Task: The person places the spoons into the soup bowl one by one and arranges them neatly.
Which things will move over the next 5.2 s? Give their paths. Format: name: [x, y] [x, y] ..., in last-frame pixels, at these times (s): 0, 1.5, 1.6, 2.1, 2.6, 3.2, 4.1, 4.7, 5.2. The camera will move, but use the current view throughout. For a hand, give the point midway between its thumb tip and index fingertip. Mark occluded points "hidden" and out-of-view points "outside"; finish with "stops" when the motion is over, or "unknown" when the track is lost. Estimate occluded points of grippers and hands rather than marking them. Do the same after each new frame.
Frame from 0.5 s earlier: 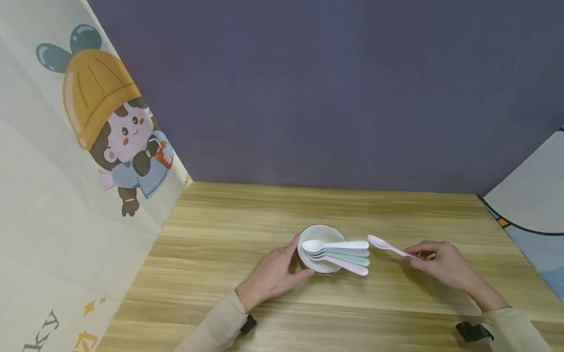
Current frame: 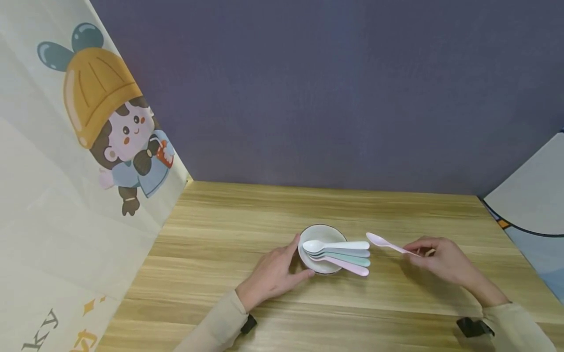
pink plastic spoon: [389, 245] [376, 234] [375, 233] [372, 235] [368, 235] [363, 232] [349, 236] [339, 239] [332, 236]
right hand: [410, 257] [394, 242] [393, 241] [390, 243] [385, 242] [380, 238] [366, 241] [354, 244] [347, 240]

